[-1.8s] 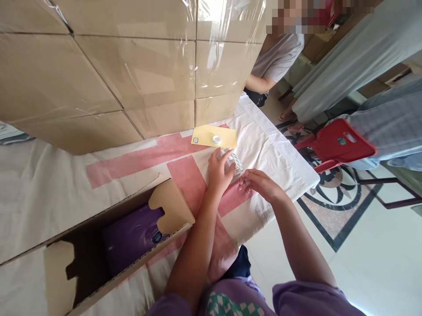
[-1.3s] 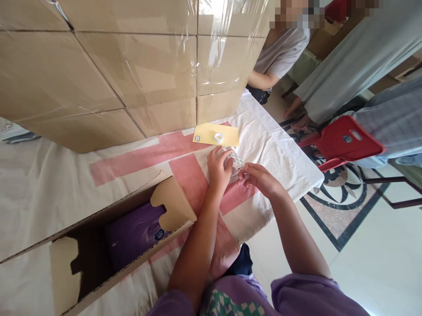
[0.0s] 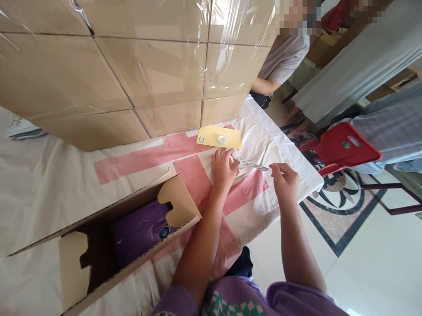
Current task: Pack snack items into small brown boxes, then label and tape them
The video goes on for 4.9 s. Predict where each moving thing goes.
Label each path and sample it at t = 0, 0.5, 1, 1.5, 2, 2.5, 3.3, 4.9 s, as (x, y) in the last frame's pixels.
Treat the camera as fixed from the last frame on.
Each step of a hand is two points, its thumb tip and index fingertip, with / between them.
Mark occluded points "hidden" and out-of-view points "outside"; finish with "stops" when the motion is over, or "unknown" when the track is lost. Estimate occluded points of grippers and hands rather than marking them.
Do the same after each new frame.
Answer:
curled strip of used label tape: (251, 164) (240, 166) (237, 160) (244, 164) (255, 219) (249, 237) (247, 214) hidden
small white plastic spool core: hidden hidden hidden (233, 162) (242, 202) (236, 215) (234, 206) (228, 206)
left hand: (235, 162)/(235, 151) (233, 162)/(236, 151) (228, 155)/(228, 144) (238, 162)/(241, 149) (246, 207)/(244, 195) (241, 218)/(235, 203) (231, 209)/(236, 199) (233, 207)/(235, 201)
right hand: (274, 166)/(269, 172) (237, 178)/(245, 159) (230, 177)/(239, 161) (250, 173)/(254, 153) (249, 207)/(242, 193) (247, 218)/(236, 210) (238, 203)/(236, 207) (247, 119)/(249, 117)

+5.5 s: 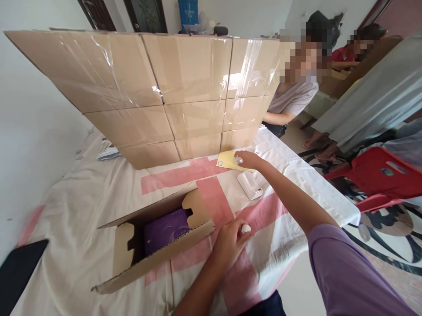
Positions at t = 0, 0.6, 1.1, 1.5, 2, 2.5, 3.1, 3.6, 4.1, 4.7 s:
white label roll: (238, 160) (312, 127) (251, 206) (245, 214) (242, 217) (244, 223) (241, 222) (240, 222) (235, 217) (234, 213)
small white plastic spool core: (246, 229) (243, 228) (242, 224) (238, 222) (239, 221) hidden hidden hidden hidden hidden
left hand: (251, 232)/(249, 230) (249, 231)/(247, 228) (243, 229)/(242, 220) (241, 225)/(238, 219) (244, 226)/(236, 223) (252, 233)/(247, 216) (245, 227)/(243, 218) (248, 227)/(241, 221) (236, 210)/(234, 220) (230, 208)/(234, 215)
right hand: (239, 164)/(235, 158) (306, 134)/(312, 121) (257, 213)/(245, 206) (245, 226)/(238, 210) (245, 220)/(235, 211) (250, 222)/(235, 209) (248, 224)/(232, 214) (244, 214)/(232, 212) (238, 209)/(230, 213) (236, 204)/(229, 211)

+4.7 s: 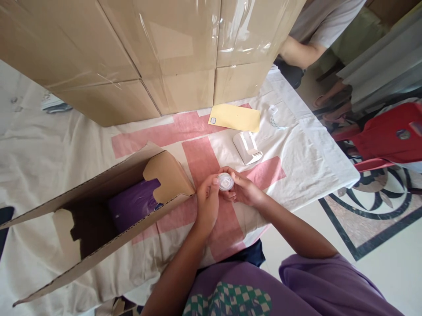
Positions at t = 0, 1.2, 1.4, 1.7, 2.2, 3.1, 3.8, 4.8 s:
white label roll: (226, 182) (231, 192) (233, 192) (233, 193) (231, 187) (249, 131) (248, 142) (248, 142)
left hand: (221, 176)/(226, 182) (230, 195)/(232, 182) (234, 197)/(234, 185) (235, 202)/(234, 187) (232, 193)/(230, 181) (261, 166)/(240, 140) (252, 156)/(239, 134) (255, 158)/(239, 132)
right hand: (230, 171)/(220, 177) (241, 189)/(219, 178) (242, 188)/(221, 179) (242, 186)/(223, 180) (241, 181)/(228, 176) (244, 131)/(242, 127) (246, 143)/(240, 133) (242, 148)/(240, 142)

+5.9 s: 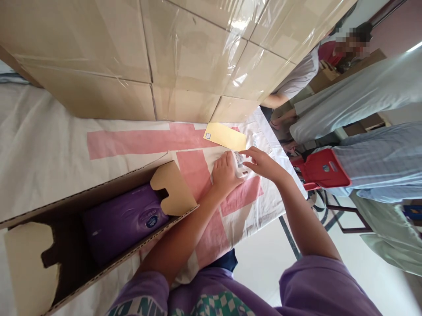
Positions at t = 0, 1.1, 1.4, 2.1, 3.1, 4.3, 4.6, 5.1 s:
white label roll: (240, 161) (240, 160) (242, 160) (241, 159) (244, 160) (243, 125) (262, 144) (260, 256)
left hand: (241, 175)/(232, 152) (240, 176)/(233, 152) (240, 176)/(234, 152) (241, 156)/(241, 155) (241, 156)/(239, 159) (241, 127)/(239, 127) (260, 148)/(258, 143) (280, 270)/(260, 260)
right hand: (245, 162)/(238, 154) (243, 154)/(236, 153) (241, 163)/(238, 155) (241, 165)/(241, 155) (242, 165)/(242, 157) (239, 165)/(234, 151) (255, 172)/(256, 152) (268, 235)/(237, 237)

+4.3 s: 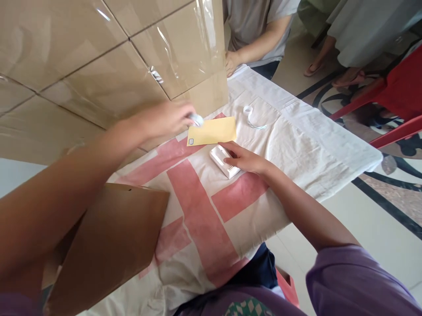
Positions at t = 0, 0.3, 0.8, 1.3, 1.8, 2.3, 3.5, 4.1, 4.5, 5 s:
white label roll: (196, 119) (172, 150) (136, 311) (133, 315) (142, 292) (159, 290) (176, 285) (171, 283) (173, 281) (171, 291)
left hand: (194, 124)/(195, 125) (170, 158)/(166, 153) outside outside (135, 299)/(136, 299) (148, 295)/outside (166, 296)/(160, 308) (163, 293)/(156, 302) (161, 289)/(157, 299) (158, 301)/(147, 314)
right hand: (225, 160)/(215, 146) (214, 173)/(205, 149) (142, 286)/(128, 282) (131, 282)/(125, 299) (132, 266)/(133, 293) (150, 267)/(152, 293) (162, 265)/(170, 286) (161, 259)/(168, 279) (163, 257)/(172, 274) (165, 264)/(173, 280)

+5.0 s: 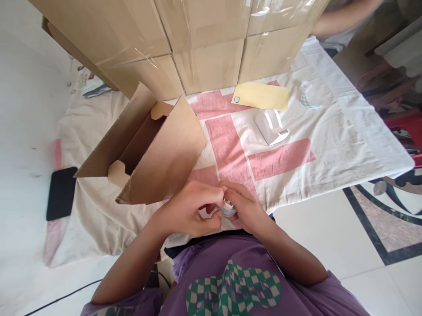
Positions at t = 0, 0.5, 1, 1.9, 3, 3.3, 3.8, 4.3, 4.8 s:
white label roll: (228, 208) (227, 212) (227, 212) (227, 208) (225, 211) (224, 212) (227, 210) (228, 214) (227, 217)
left hand: (216, 212)/(214, 215) (217, 215)/(213, 218) (210, 212)/(218, 213) (216, 209)/(216, 217) (213, 209)/(214, 220) (209, 211)/(210, 220) (215, 216)/(220, 215) (218, 218)/(221, 221) (216, 216)/(219, 222)
right hand: (218, 189)/(224, 204) (218, 194)/(223, 206) (218, 190)/(221, 206) (227, 189)/(218, 202) (225, 191)/(216, 203) (223, 193)/(216, 205) (229, 191)/(218, 202) (230, 195)/(217, 204) (226, 199)/(217, 210)

